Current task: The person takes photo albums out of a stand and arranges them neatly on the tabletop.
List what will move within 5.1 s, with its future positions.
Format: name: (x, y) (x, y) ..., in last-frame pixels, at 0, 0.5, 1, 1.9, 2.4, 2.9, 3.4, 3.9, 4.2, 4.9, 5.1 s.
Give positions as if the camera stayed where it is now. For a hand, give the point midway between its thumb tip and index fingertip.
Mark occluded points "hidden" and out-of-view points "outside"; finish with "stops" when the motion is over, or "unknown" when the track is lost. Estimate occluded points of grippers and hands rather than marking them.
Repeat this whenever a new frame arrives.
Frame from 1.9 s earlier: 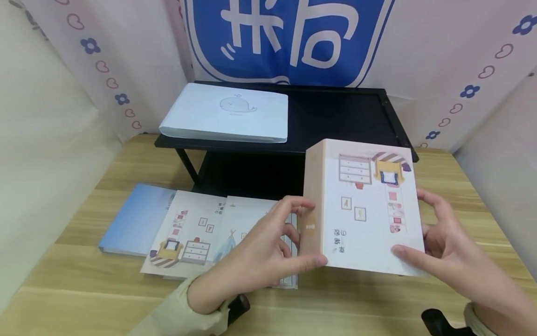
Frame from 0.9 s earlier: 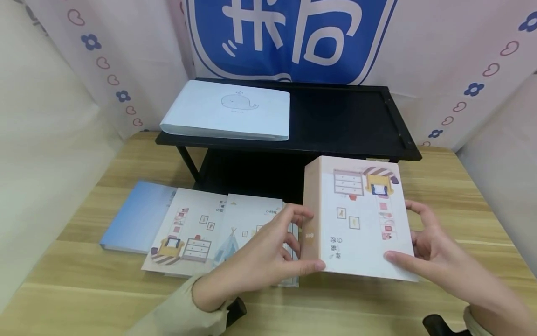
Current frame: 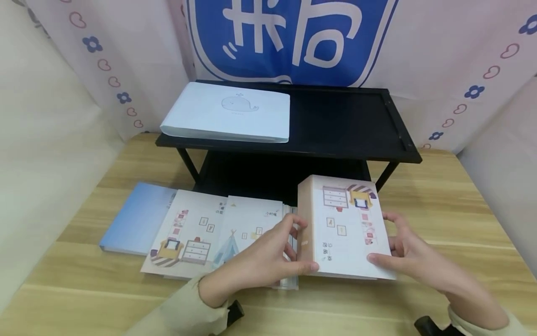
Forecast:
white photo album with bedroom illustration and tan spine: (343, 227) (336, 236) (335, 239) (336, 242) (334, 243) (334, 245) stops
left hand: (306, 245) (300, 253) (297, 256) (297, 260) (296, 261) (298, 261) (294, 253) (250, 222) (213, 198) (152, 143) (145, 129)
right hand: (366, 233) (356, 239) (355, 241) (358, 240) (353, 244) (352, 251) (359, 237) (367, 205) (370, 191) (334, 151) (321, 142)

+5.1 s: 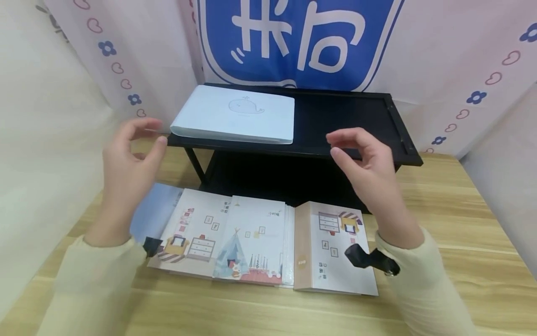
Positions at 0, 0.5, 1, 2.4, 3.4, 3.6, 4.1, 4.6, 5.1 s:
pale blue photo album with whale drawing: (237, 114) (237, 114) (236, 114) (244, 111) (244, 103) (243, 99) (240, 95) (238, 95) (239, 89)
left hand: (156, 128) (161, 118) (171, 116) (183, 116) (181, 115) (179, 112) (173, 111) (168, 114) (168, 115)
right hand: (324, 142) (294, 134) (281, 131) (284, 111) (289, 110) (290, 109) (290, 107) (290, 107) (297, 107)

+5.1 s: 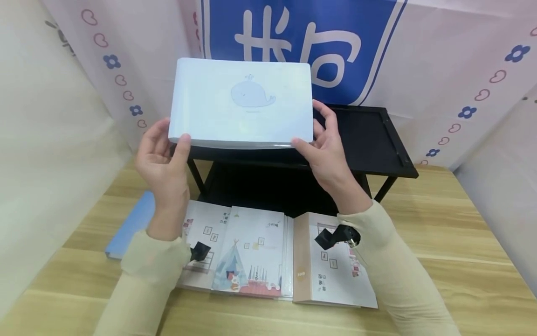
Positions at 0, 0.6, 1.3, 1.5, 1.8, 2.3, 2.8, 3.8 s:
pale blue photo album with whale drawing: (243, 102) (257, 105) (272, 113) (281, 117) (292, 121) (312, 127) (338, 135) (381, 159)
left hand: (173, 127) (188, 132) (202, 143) (210, 148) (220, 153) (238, 161) (265, 170) (302, 198)
right hand: (297, 120) (313, 127) (329, 137) (337, 140) (350, 143) (370, 144) (394, 150) (445, 161)

